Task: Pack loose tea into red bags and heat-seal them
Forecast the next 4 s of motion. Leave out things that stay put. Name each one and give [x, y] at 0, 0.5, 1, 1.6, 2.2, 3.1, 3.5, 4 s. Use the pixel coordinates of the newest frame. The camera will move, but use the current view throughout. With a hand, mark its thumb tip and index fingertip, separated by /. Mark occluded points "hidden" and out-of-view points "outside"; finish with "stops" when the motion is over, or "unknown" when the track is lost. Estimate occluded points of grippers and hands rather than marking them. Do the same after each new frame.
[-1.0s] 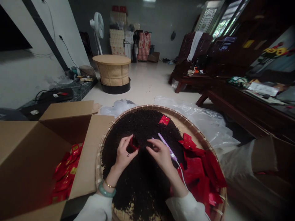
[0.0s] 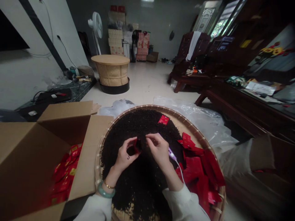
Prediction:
red tea bag with gold label: [136, 148] [140, 148] [139, 156] [142, 156] [140, 160] [138, 162] [138, 158] [138, 159]
purple heat-sealing iron: [171, 152] [171, 152] [171, 152] [171, 152] [171, 152] [171, 152] [164, 145] [159, 140]
left hand: [139, 152]/[135, 139] [143, 156]/[143, 145] [143, 160]/[143, 156] [145, 167]/[145, 161] [143, 151]/[145, 154] [142, 150]/[142, 154] [145, 157]/[143, 152] [145, 158]/[144, 153]
right hand: [148, 138]/[145, 137] [146, 140]/[150, 143] [145, 160]/[142, 156] [145, 154]/[142, 154] [144, 147]/[149, 155] [142, 148]/[142, 150] [153, 141]/[154, 135] [157, 142]/[157, 135]

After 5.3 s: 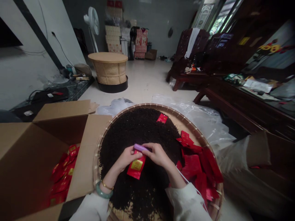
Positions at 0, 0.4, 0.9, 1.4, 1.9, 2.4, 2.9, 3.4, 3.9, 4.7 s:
red tea bag with gold label: [137, 165] [137, 165] [136, 165] [136, 166] [136, 167] [135, 167] [135, 167] [135, 161] [134, 159] [138, 159]
purple heat-sealing iron: [146, 151] [146, 150] [146, 151] [145, 151] [145, 151] [145, 151] [146, 151] [147, 146] [161, 147] [161, 147]
left hand: [143, 154]/[143, 151] [144, 163]/[142, 159] [139, 146]/[140, 144] [139, 146]/[140, 146] [139, 147]/[140, 146] [139, 147]/[140, 146] [139, 147]/[140, 146] [141, 152]/[138, 143] [138, 147]/[135, 145] [139, 148]/[139, 145]
right hand: [142, 151]/[138, 147] [143, 151]/[139, 146] [141, 152]/[138, 147] [141, 152]/[138, 148] [141, 152]/[138, 149] [141, 153]/[138, 149] [141, 152]/[138, 148] [144, 147]/[142, 142] [144, 145]/[143, 143] [142, 145]/[142, 148]

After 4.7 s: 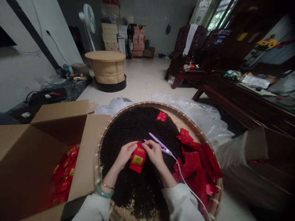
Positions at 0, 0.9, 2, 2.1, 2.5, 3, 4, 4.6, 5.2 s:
red tea bag with gold label: [138, 158] hidden hidden hidden [60, 177] stops
red tea bag with gold label: hidden hidden [188, 142] [190, 142] [150, 149] [143, 157] [137, 153] [139, 155] [142, 156]
left hand: [139, 146]/[139, 144] [130, 144]/[131, 139] [129, 143]/[131, 141] [130, 142]/[131, 140] [141, 151]/[136, 140] [135, 156]/[134, 148] [128, 147]/[125, 140] [130, 149]/[128, 151] [138, 155]/[139, 153]
right hand: [142, 143]/[142, 147] [159, 150]/[157, 148] [194, 138]/[192, 139] [199, 139]/[196, 136] [157, 154]/[155, 153] [155, 155]/[148, 152] [143, 161]/[144, 154] [146, 160]/[145, 155] [151, 158]/[148, 152]

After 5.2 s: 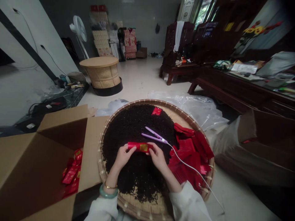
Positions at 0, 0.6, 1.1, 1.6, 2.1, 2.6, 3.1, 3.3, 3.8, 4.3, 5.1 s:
red tea bag with gold label: [140, 147] [143, 170] [131, 164] [134, 151] [142, 148] [135, 146] [119, 137] [116, 137] [119, 138] [121, 139] [131, 141]
handful of dark tea leaves: hidden hidden hidden hidden hidden hidden hidden hidden hidden [136, 143] [141, 130]
left hand: [136, 147]/[137, 146] [142, 156]/[139, 161] [140, 147]/[135, 156] [146, 147]/[143, 148] [141, 148]/[141, 141] [133, 150]/[137, 139] [123, 139]/[117, 131] [119, 138]/[113, 132] [122, 139]/[116, 132] [124, 140]/[119, 132] [131, 144]/[129, 134]
right hand: [148, 148]/[146, 144] [138, 161]/[132, 148] [136, 159]/[135, 164] [137, 152]/[133, 156] [147, 141]/[138, 145] [140, 137]/[130, 144] [130, 159]/[135, 140] [123, 151]/[127, 134] [123, 149]/[123, 137] [128, 144]/[128, 141] [147, 122]/[142, 123]

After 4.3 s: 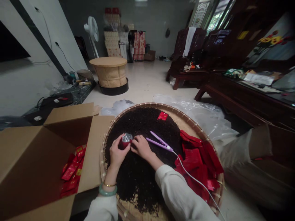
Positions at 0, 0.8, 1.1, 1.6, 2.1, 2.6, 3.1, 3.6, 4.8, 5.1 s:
red tea bag with gold label: [125, 141] [135, 145] [134, 146] [132, 145] [131, 145] [137, 152] [136, 149] [143, 149] [139, 165] [140, 165]
handful of dark tea leaves: [140, 147] [147, 135] [139, 138] hidden hidden hidden hidden hidden hidden hidden
left hand: [128, 143]/[124, 135] [135, 148]/[134, 137] [136, 149]/[134, 138] [136, 148]/[132, 137] [135, 147]/[130, 137] [141, 156]/[141, 148] [142, 156]/[140, 147] [143, 162]/[142, 157] [140, 150]/[139, 154] [143, 152]/[143, 154]
right hand: [131, 147]/[131, 144] [154, 127]/[149, 127] [148, 127]/[139, 129] [136, 142]/[132, 140] [135, 146]/[133, 139] [143, 145]/[141, 145] [146, 147]/[144, 139] [150, 140]/[156, 149] [142, 149]/[142, 151] [142, 149]/[143, 152]

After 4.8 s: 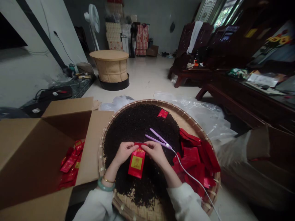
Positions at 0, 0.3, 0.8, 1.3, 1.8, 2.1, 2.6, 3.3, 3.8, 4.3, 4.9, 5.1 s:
red tea bag with gold label: [137, 161] [138, 161] [136, 153] [136, 153] [137, 157] [136, 157] [134, 160] [134, 161] [134, 161] [134, 161] [134, 161] [135, 157]
purple heat-sealing iron: [160, 140] [160, 140] [159, 139] [154, 136] [146, 145] [145, 144] [145, 146] [145, 147] [145, 146] [145, 147] [145, 147] [146, 145]
left hand: [139, 146]/[138, 151] [142, 148]/[142, 150] [143, 152]/[142, 147] [144, 153]/[142, 148] [144, 156]/[142, 152] [142, 148]/[141, 142] [138, 142]/[139, 141] [138, 142]/[139, 141] [138, 143]/[139, 142] [138, 143]/[139, 142] [139, 143]/[139, 142] [141, 147]/[142, 146]
right hand: [141, 145]/[141, 148] [141, 146]/[142, 149] [152, 139]/[154, 131] [152, 140]/[151, 133] [143, 147]/[141, 143] [143, 147]/[140, 143] [142, 149]/[139, 144] [141, 149]/[139, 145] [141, 149]/[139, 145] [141, 150]/[139, 145] [140, 147]/[139, 146] [142, 144]/[141, 145]

